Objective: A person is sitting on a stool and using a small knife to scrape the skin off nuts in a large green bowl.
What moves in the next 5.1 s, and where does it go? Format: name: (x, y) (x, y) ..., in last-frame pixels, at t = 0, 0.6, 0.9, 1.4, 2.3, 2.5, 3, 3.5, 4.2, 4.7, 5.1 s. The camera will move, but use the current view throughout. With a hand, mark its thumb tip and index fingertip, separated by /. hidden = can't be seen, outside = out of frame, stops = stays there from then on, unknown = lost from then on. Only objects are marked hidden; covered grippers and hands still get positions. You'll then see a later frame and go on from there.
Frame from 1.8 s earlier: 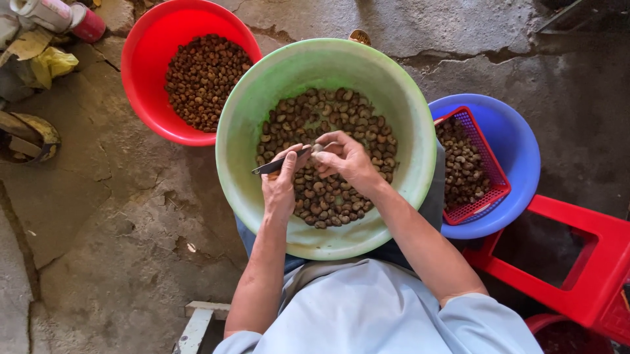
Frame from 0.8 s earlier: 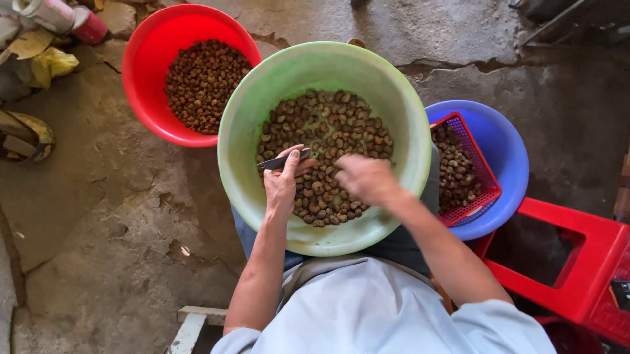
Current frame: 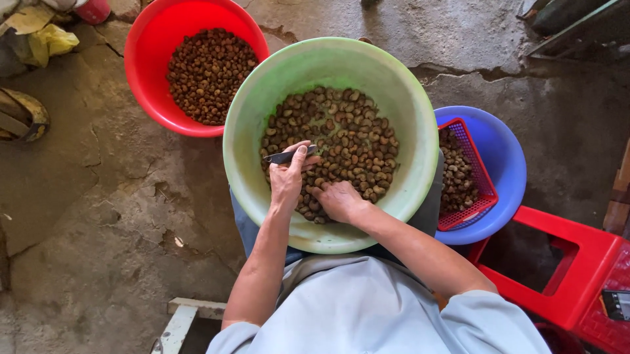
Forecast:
left hand: (303, 147)/(308, 142) (313, 146)/(319, 140) (315, 148)/(322, 141) (314, 147)/(320, 141) (315, 148)/(321, 142) (310, 144)/(317, 139) (316, 147)/(322, 142) (313, 146)/(319, 141) (319, 150)/(325, 143) (313, 146)/(321, 138) (318, 150)/(325, 143)
right hand: (323, 203)/(318, 195) (329, 148)/(330, 143) (327, 151)/(330, 147) (324, 154)/(325, 143) (328, 155)/(325, 144) stops

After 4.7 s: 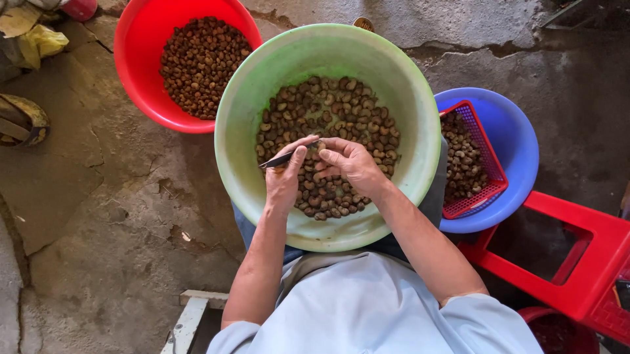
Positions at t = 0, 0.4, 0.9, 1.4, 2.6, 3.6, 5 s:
right hand: (322, 151)/(315, 145) (324, 150)/(317, 143) (324, 149)/(317, 142) (322, 150)/(316, 143) (347, 134)/(349, 112) (325, 171)/(324, 167) (317, 139)/(315, 133)

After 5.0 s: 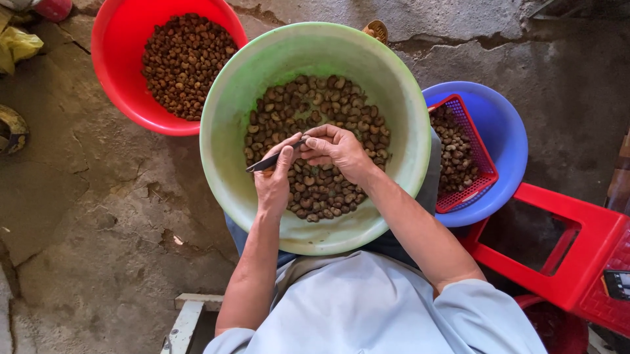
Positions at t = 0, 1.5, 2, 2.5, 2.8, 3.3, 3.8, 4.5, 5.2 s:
right hand: (307, 141)/(305, 135) (306, 148)/(307, 139) (305, 149)/(307, 140) (454, 124)/(460, 116) (459, 145)/(464, 135) (335, 167)/(330, 163) (309, 152)/(311, 147) (309, 151)/(308, 140) (307, 151)/(310, 139)

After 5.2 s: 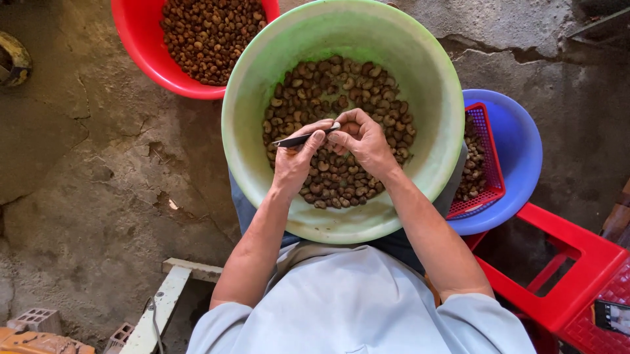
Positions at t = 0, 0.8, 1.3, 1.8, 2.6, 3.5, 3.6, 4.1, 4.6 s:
cashew nut: (336, 126) (334, 126) (334, 131) (334, 129) (332, 127) (332, 127) (332, 126) (424, 112) hidden
right hand: (331, 134)/(335, 122) (329, 133)/(333, 120) (330, 136)/(339, 126) (330, 134)/(340, 131) (333, 132)/(327, 133) (335, 130)/(328, 135) (335, 130)/(328, 134) (427, 120)/(422, 111) (522, 155)/(522, 151)

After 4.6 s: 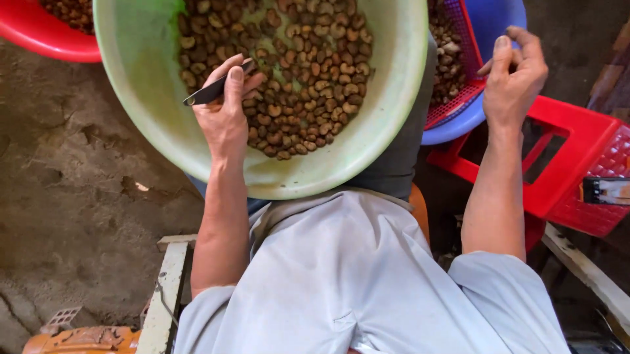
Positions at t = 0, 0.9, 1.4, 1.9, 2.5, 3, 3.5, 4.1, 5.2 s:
small black-handled knife: (217, 88) (209, 96) (222, 96) (208, 99) (209, 95) (211, 94) (214, 96) (207, 94) (211, 100)
left hand: (237, 71)/(239, 58) (225, 75)/(225, 60) (242, 77)/(244, 62) (232, 77)/(239, 62) (234, 75)/(241, 60) (238, 74)/(243, 60) (237, 74)/(241, 58) (226, 74)/(235, 58) (236, 78)/(245, 62)
right hand: (504, 39)/(504, 33) (270, 112)/(270, 98) (263, 72)/(257, 54) (256, 75)/(258, 53) (254, 80)/(255, 59) (255, 77)/(255, 58) (258, 73)/(251, 61) (257, 69)/(248, 57) (258, 74)/(258, 58)

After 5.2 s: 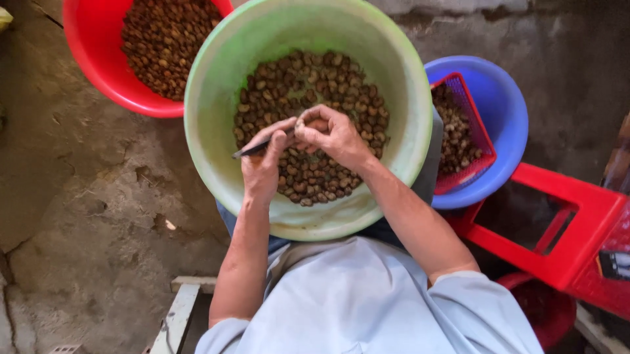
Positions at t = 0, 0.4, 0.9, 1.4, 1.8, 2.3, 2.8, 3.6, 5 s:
cashew nut: (299, 125) (436, 103) hidden hidden hidden hidden hidden hidden hidden
left hand: (283, 132)/(292, 121) (290, 133)/(293, 124) (283, 130)/(286, 122) (278, 135)/(275, 120) (274, 130)/(279, 119) (279, 131)/(285, 120) (277, 131)/(284, 119) (284, 131)/(288, 123) (278, 127)/(284, 119)
right hand: (299, 131)/(300, 120) (437, 104)/(443, 102) (434, 119)/(432, 112) (300, 171)/(299, 172) (293, 136)/(292, 124) (293, 127)/(291, 110) (291, 127)/(296, 113) (293, 127)/(290, 109) (298, 129)/(294, 117)

